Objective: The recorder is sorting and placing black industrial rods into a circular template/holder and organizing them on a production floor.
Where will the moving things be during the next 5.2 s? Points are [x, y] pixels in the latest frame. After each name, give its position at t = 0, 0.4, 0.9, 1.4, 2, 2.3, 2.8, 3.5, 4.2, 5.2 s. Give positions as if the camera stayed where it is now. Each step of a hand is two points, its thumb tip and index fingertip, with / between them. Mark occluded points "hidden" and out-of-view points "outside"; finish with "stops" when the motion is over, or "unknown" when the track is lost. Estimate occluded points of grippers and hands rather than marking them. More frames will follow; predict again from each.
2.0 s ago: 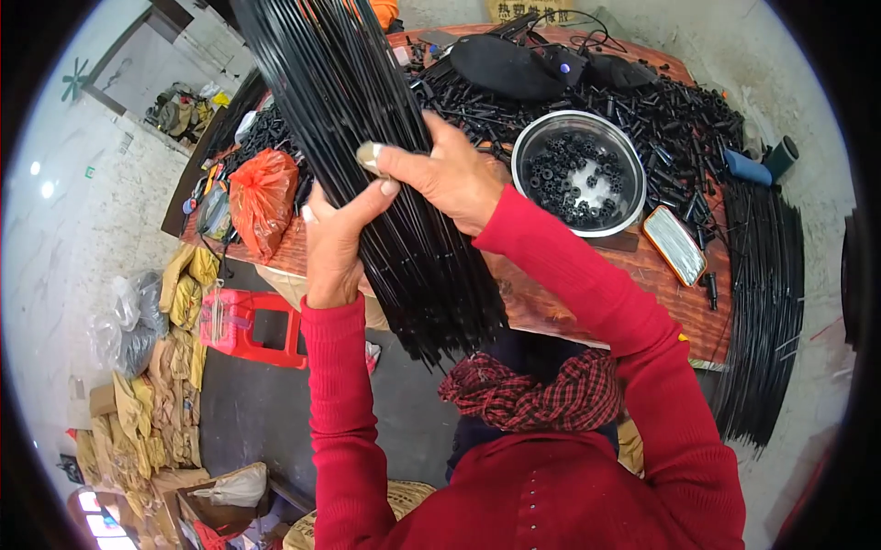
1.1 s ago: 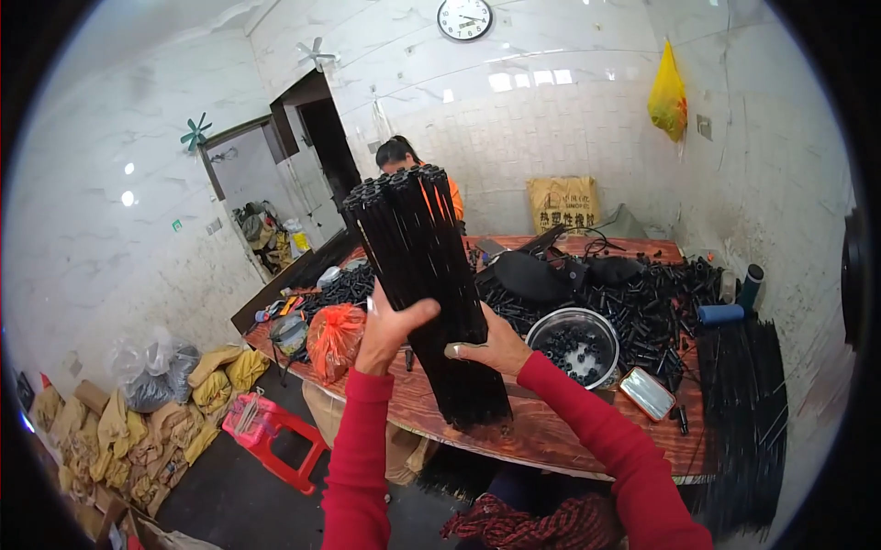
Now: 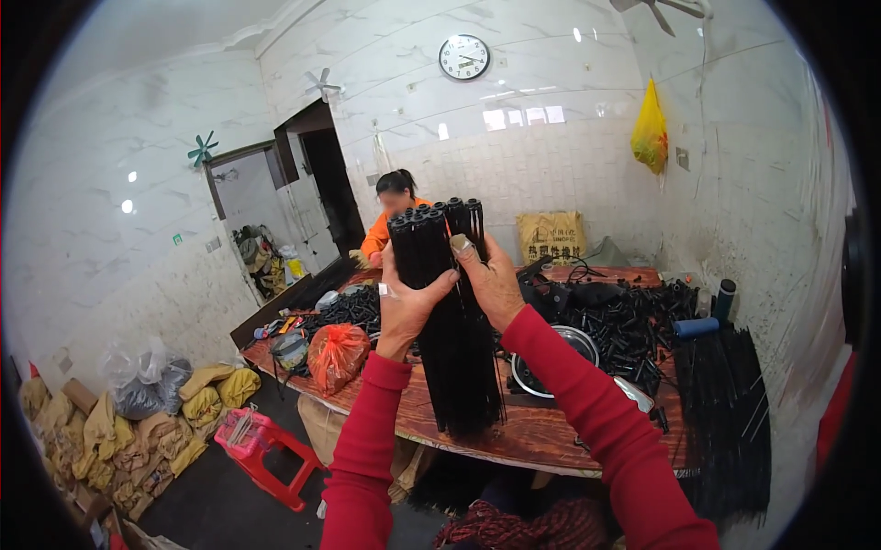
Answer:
bundle of black rods with ring caps: [452, 319] [448, 319] [447, 320] [451, 320] [454, 319] [456, 319] [455, 314] [457, 311] [464, 330] [486, 395]
left hand: [457, 273]/[418, 234] [464, 264]/[401, 227] [449, 266]/[414, 232] [437, 277]/[415, 244] [453, 278]/[420, 243] [447, 280]/[417, 244] [439, 277]/[418, 246] [449, 277]/[423, 246] [473, 310]/[446, 270] [482, 328]/[446, 294]
right hand: [458, 241]/[453, 234] [459, 238]/[454, 232] [462, 237]/[456, 242] [466, 245]/[464, 242] [447, 260]/[467, 243] [450, 259]/[472, 243] [459, 254]/[469, 234] [454, 260]/[463, 234] [458, 278]/[460, 255] [486, 347]/[460, 258]

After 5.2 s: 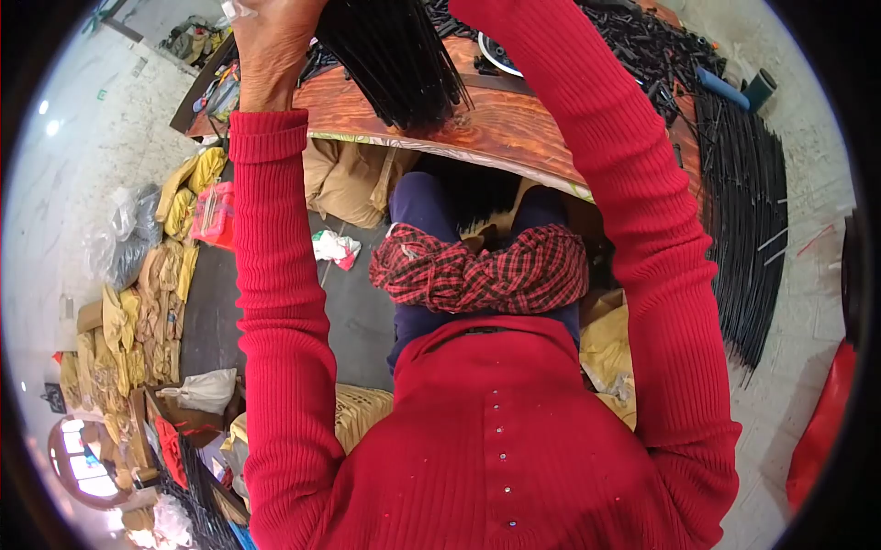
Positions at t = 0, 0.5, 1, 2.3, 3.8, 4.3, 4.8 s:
bundle of black rods with ring caps: [385, 48] [201, 74] [220, 286] [373, 251] [375, 237] stops
left hand: outside [306, 66]/[254, 35] [256, 258]/[215, 258] [384, 251]/[358, 240] [381, 242]/[365, 233] stops

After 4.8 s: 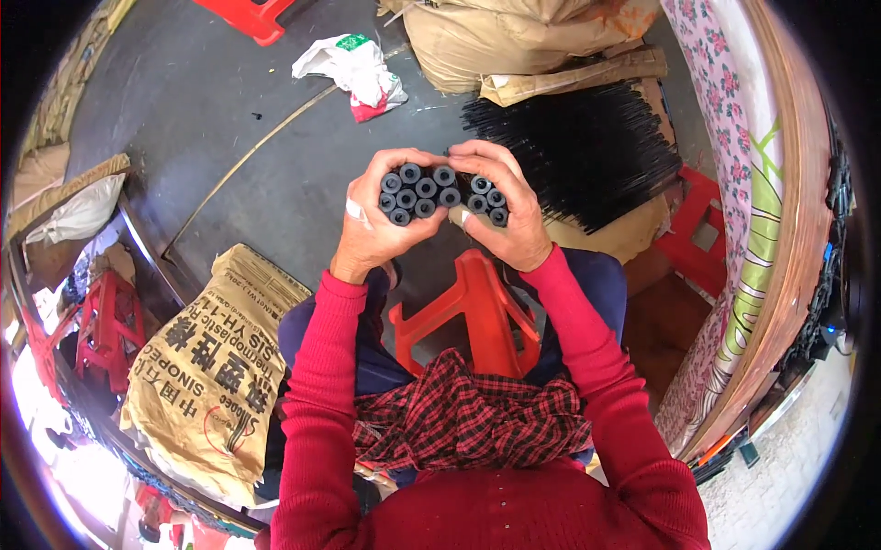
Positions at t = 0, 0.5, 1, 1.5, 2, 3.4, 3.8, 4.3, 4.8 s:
bundle of black rods with ring caps: [438, 194] [444, 191] [445, 185] [454, 182] [454, 181] [462, 183] [469, 169] [448, 171] [457, 177]
left hand: [440, 208]/[423, 159] [442, 209]/[424, 159] [450, 195]/[428, 151] [457, 199]/[444, 152] [454, 197]/[444, 148] [475, 213]/[446, 158] [487, 209]/[451, 141] [469, 204]/[440, 134] [481, 196]/[465, 148]
right hand: [463, 211]/[459, 164] [470, 210]/[455, 166] [457, 204]/[451, 156] [462, 196]/[466, 149] [456, 195]/[466, 148] [456, 197]/[474, 145] [503, 188]/[492, 119] [470, 241]/[470, 123] [450, 193]/[462, 138]

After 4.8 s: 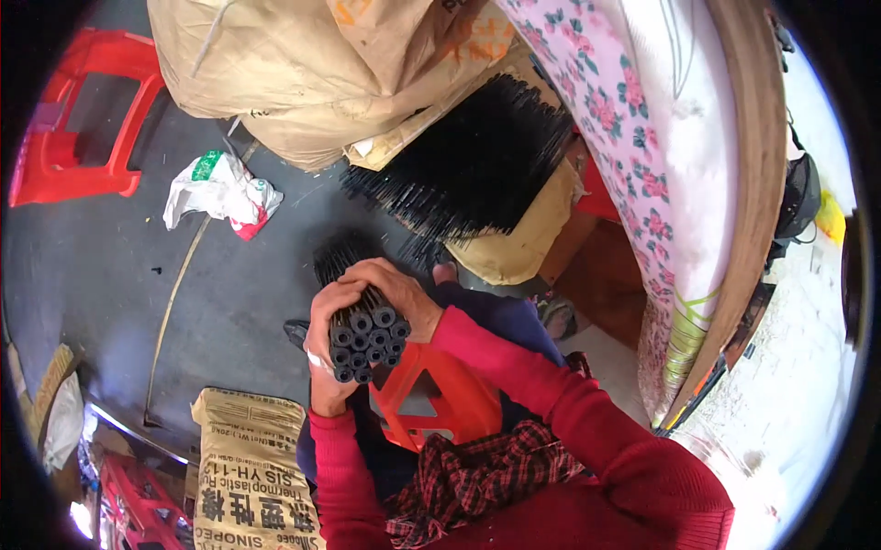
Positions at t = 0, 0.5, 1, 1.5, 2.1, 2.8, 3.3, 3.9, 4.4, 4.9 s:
bundle of black rods with ring caps: [361, 323] [389, 419] [361, 483] [338, 476] [313, 476] [458, 448] [549, 335] [511, 280] [489, 243] [487, 237]
left hand: [391, 342]/[354, 294] [404, 422]/[385, 399] [382, 500]/[361, 478] [361, 496]/[333, 468] [324, 484]/[324, 461] [472, 469]/[487, 436] [547, 340]/[559, 323] [578, 282]/[568, 272] [546, 247]/[541, 240] [534, 238]/[531, 232]
right hand: [362, 330]/[347, 274] [388, 401]/[386, 386] [378, 479]/[371, 462] [359, 476]/[351, 456] [322, 463]/[331, 442] [441, 441]/[453, 429] [547, 344]/[545, 340] [561, 268]/[549, 260] [533, 232]/[526, 222] [530, 234]/[528, 221]

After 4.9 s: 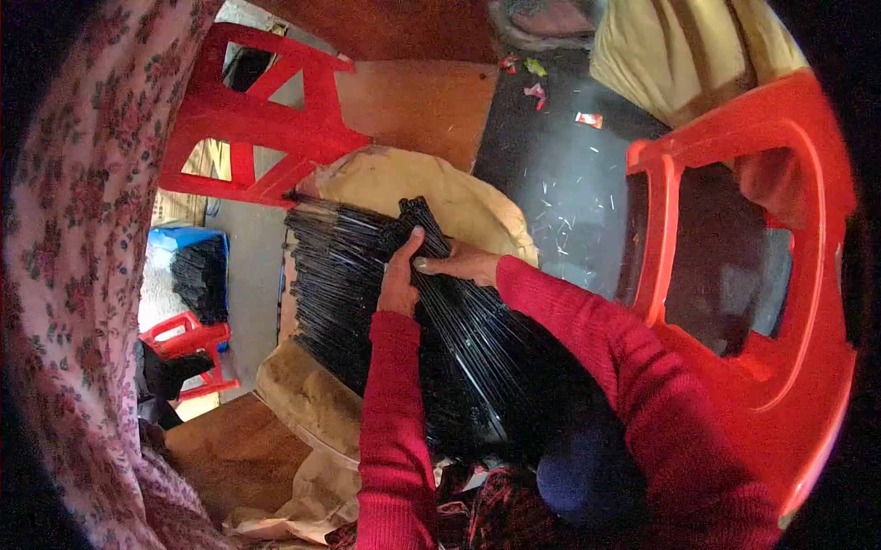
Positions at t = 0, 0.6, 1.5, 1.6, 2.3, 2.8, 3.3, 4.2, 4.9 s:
bundle of black rods with ring caps: [461, 319] [415, 373] [454, 222] [453, 216] [397, 195] [432, 168] [417, 219] [457, 181] [485, 176]
left hand: [424, 240]/[427, 230] [344, 306]/[366, 286] [276, 193]/[304, 142] [278, 183]/[306, 136] [166, 360]/[188, 276] [242, 284]/[265, 229] [273, 322]/[286, 270] [325, 216]/[362, 193] [411, 210]/[400, 204]
right hand: [416, 266]/[417, 242] [365, 348]/[375, 291] [356, 216]/[316, 143] [351, 208]/[319, 140] [198, 344]/[196, 292] [295, 262]/[288, 232] [241, 347]/[244, 330] [363, 224]/[355, 187] [430, 191]/[414, 147]

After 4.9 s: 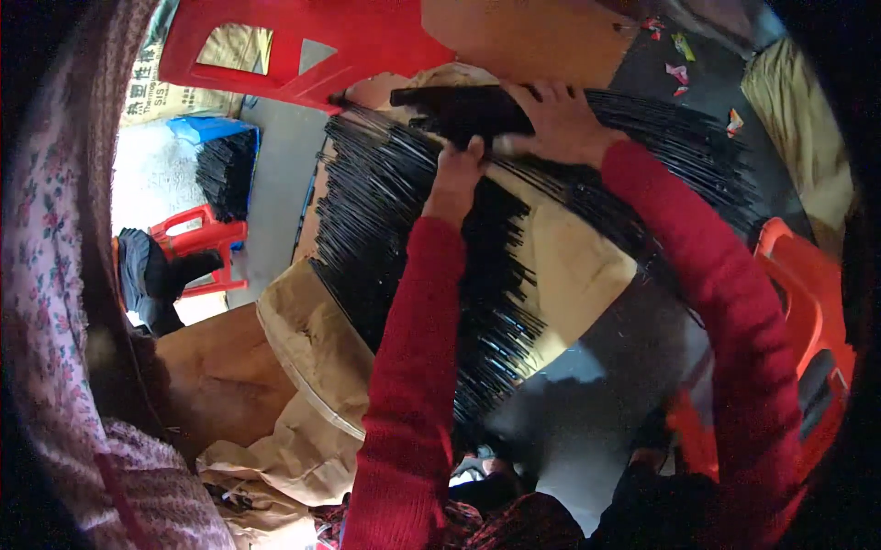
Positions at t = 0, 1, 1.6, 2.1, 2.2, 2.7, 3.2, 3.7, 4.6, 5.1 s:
large pile of thin black rods: [427, 261] [425, 274] [422, 284] [418, 301] [417, 300] [433, 296] [433, 284] [433, 295] [434, 295] [427, 300]
left hand: [485, 155]/[473, 143] [450, 201]/[452, 164] [440, 203]/[450, 181] [472, 277]/[486, 255] [468, 277]/[488, 253] [435, 223]/[412, 194] [418, 217]/[393, 185] [412, 213]/[406, 200] [412, 212]/[398, 203] [421, 214]/[406, 201]
right hand: [518, 142]/[512, 81] [485, 253]/[487, 198] [458, 243]/[474, 201] [498, 323]/[510, 281] [499, 320]/[511, 277] [523, 290]/[520, 248] [489, 277]/[510, 246] [507, 222]/[526, 201] [543, 229]/[543, 202] [473, 253]/[484, 233]

